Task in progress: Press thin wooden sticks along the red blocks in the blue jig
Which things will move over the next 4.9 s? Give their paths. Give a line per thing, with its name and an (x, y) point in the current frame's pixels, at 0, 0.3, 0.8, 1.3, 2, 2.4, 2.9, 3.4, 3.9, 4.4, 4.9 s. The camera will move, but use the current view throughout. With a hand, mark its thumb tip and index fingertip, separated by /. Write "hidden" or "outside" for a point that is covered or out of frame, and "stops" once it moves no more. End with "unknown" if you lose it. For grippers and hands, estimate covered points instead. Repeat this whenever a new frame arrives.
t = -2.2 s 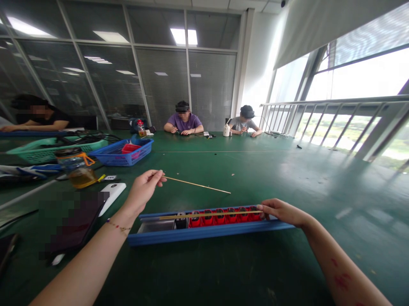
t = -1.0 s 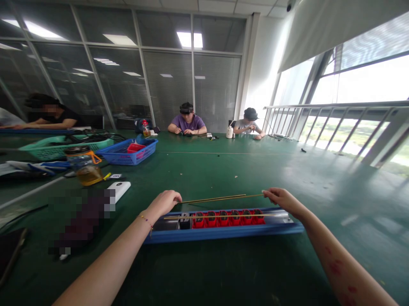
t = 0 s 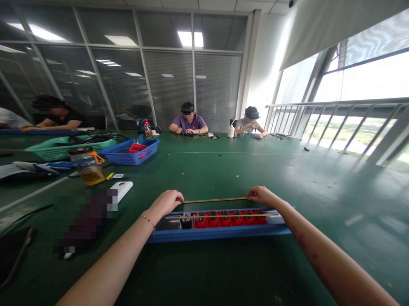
thin wooden stick: (215, 199) (216, 199) (216, 199) (216, 199) (215, 200) (217, 200) (217, 201) (216, 202) (218, 188) (227, 205) (224, 213)
thin wooden stick: (215, 201) (218, 201) (219, 201) (218, 201) (216, 202) (218, 203) (217, 202) (216, 203) (218, 189) (227, 207) (224, 215)
thin wooden stick: (215, 216) (215, 216) (216, 214) (228, 196) (215, 198) (216, 198) (217, 198) (216, 201) (218, 187) (227, 204) (224, 211)
left hand: (182, 202)/(184, 203) (181, 202)/(184, 203) (182, 202)/(183, 203) (182, 199)/(183, 202) (183, 203)/(184, 203) (182, 203)/(183, 203) (182, 203)/(184, 203) (178, 203)/(183, 205) (185, 192)/(186, 192) (194, 205)/(188, 212) (190, 214)/(183, 216)
right hand: (249, 198)/(248, 198) (254, 194)/(257, 197) (266, 212)/(268, 218) (272, 196)/(270, 203) (247, 201)/(246, 201) (256, 199)/(255, 200) (252, 202)/(248, 200) (250, 203)/(244, 201) (254, 190)/(251, 189) (264, 201)/(264, 203) (264, 211)/(263, 209)

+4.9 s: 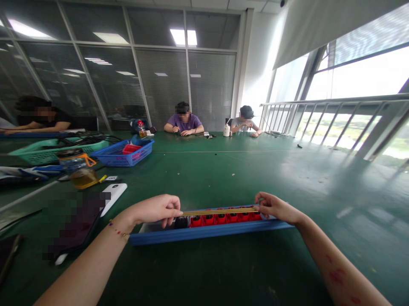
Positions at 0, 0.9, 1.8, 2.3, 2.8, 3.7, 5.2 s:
thin wooden stick: (219, 211) (218, 212) (217, 211) (212, 211) (212, 211) (213, 209) (213, 196)
thin wooden stick: (219, 209) (218, 209) (220, 206) (220, 204) (210, 183) (213, 195) (213, 197)
left hand: (184, 213)/(178, 216) (180, 215)/(174, 219) (180, 215)/(175, 219) (180, 207)/(176, 212) (167, 175)/(167, 181) (181, 198)/(180, 198) (182, 199)/(180, 200)
right hand: (257, 207)/(257, 205) (258, 208)/(257, 206) (260, 206)/(258, 200) (260, 206)/(257, 203) (260, 205)/(255, 202) (263, 196)/(265, 205) (249, 196)/(246, 197)

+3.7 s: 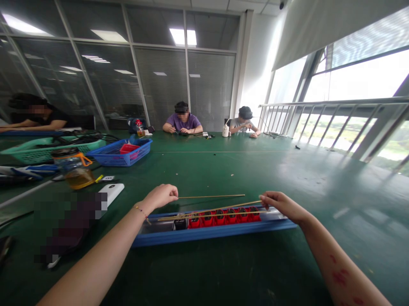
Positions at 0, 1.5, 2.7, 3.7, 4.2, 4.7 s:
thin wooden stick: (211, 210) (211, 197) (213, 197) (212, 198) stops
thin wooden stick: (210, 217) (210, 217) (230, 204) (212, 196) stops
right hand: (262, 198)/(264, 206) (247, 197)/(244, 198) (271, 190)/(275, 200) (246, 196)/(246, 198) (246, 196)/(239, 196) (245, 196)/(242, 196)

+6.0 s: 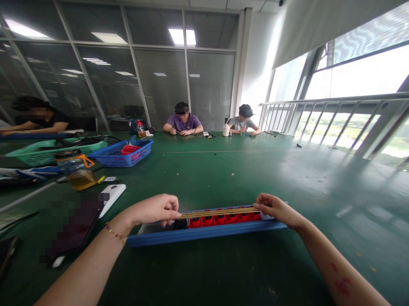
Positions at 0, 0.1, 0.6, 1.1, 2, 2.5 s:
thin wooden stick: (218, 210) (218, 210) (218, 209) (217, 209) (217, 200) (205, 182)
left hand: (182, 215)/(177, 215) (183, 215)/(177, 216) (181, 216)/(176, 216) (181, 213)/(178, 214) (180, 193)/(181, 193) (167, 181)/(169, 181)

